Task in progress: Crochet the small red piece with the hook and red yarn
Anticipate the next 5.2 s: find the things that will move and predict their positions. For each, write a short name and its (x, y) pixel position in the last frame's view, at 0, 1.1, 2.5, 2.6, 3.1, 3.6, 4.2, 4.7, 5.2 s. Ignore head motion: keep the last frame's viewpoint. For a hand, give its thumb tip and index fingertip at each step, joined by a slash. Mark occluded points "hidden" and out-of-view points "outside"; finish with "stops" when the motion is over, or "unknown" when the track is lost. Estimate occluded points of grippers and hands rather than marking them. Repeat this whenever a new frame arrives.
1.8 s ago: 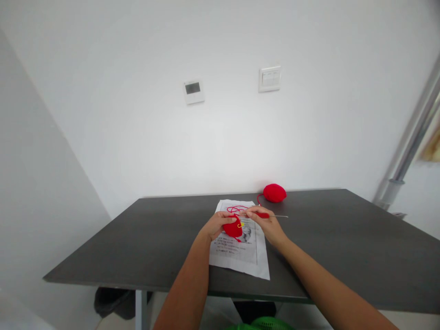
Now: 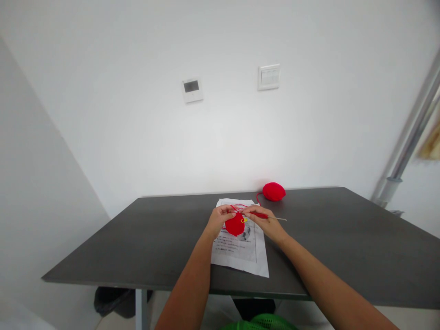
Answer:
red-handled crochet hook: (261, 215) (261, 217) (251, 230) (251, 230) (250, 227) (251, 223) (258, 216) stops
right hand: (246, 214)/(243, 214) (248, 216)/(244, 218) (241, 221)/(235, 217) (240, 221)/(236, 218) (240, 221)/(237, 220) (243, 220)/(238, 219) (245, 215)/(244, 218) stops

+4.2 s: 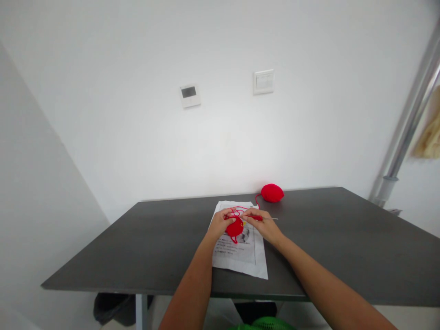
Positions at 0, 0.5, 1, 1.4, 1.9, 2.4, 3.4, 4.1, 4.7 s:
small red crochet piece: (234, 227) (234, 229) (233, 231) (237, 236) (241, 228) (239, 225) (233, 232) (228, 228) (224, 231)
red-handled crochet hook: (256, 217) (259, 215) (259, 218) (255, 220) (257, 217) (253, 227) (256, 219) stops
left hand: (236, 220)/(237, 211) (237, 222)/(238, 214) (236, 225)/(237, 219) (240, 230)/(243, 221) (241, 222)/(241, 211) (241, 216)/(239, 205) (240, 222)/(243, 215) (235, 220)/(238, 211) (232, 223)/(236, 217)

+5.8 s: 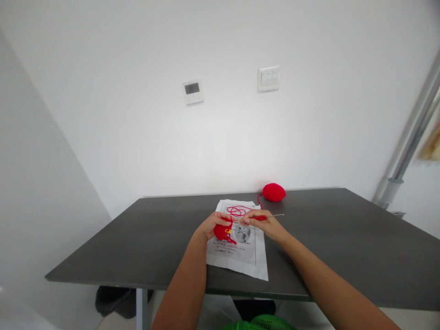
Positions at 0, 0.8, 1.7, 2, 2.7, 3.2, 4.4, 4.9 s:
small red crochet piece: (222, 230) (230, 229) (231, 227) (232, 224) (234, 229) (233, 231) (236, 229) (238, 228)
red-handled crochet hook: (259, 217) (259, 217) (260, 215) (261, 214) (263, 214) (263, 215) (254, 219) (253, 224)
left hand: (230, 226)/(234, 221) (236, 221)/(238, 220) (238, 219)/(240, 215) (237, 217)/(237, 214) (237, 221)/(238, 215) (237, 223)/(238, 217) (239, 221)/(239, 215) (240, 217)/(241, 208)

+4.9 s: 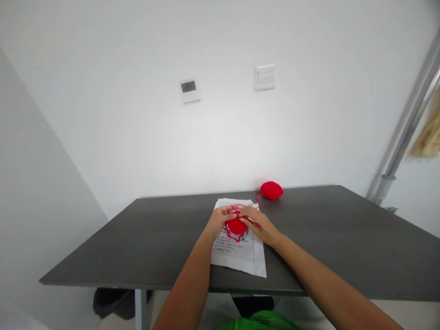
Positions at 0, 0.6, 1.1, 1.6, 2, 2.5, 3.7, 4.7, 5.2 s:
red-handled crochet hook: (252, 222) (248, 228) (250, 221) (253, 219) (253, 220) (251, 222) (259, 212) (255, 217) (254, 219)
left hand: (238, 216)/(239, 207) (239, 215)/(240, 206) (236, 216)/(238, 211) (233, 214)/(235, 211) (231, 215)/(233, 208) (231, 215)/(234, 211) (236, 220)/(236, 217) (236, 216)/(239, 211) (233, 206)/(236, 205)
right hand: (242, 219)/(237, 218) (238, 220)/(233, 218) (241, 219)/(235, 218) (242, 217)/(236, 215) (242, 217)/(236, 216) (241, 219)/(235, 219) (246, 211)/(243, 211) (243, 216)/(238, 215) (243, 215)/(238, 214)

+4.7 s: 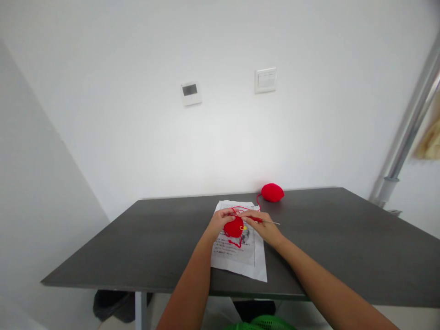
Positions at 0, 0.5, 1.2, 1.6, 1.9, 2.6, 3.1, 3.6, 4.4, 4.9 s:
small red crochet piece: (233, 227) (234, 222) (232, 229) (234, 231) (232, 232) (220, 228) (219, 229) (218, 230) (225, 227) (231, 232)
left hand: (237, 218)/(239, 213) (233, 208)/(236, 207) (234, 212)/(239, 212) (240, 221)/(242, 209) (239, 223)/(242, 209) (230, 221)/(234, 211) (229, 223)/(233, 214) (227, 224)/(232, 216) (232, 221)/(232, 216) (237, 224)/(241, 210)

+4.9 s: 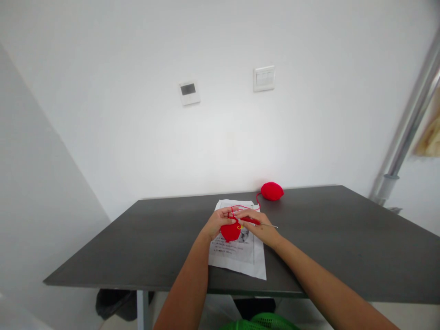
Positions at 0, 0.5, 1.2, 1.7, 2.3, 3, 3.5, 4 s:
red-handled crochet hook: (253, 221) (255, 217) (261, 215) (259, 217) (254, 223) (251, 225) (252, 224) (257, 229)

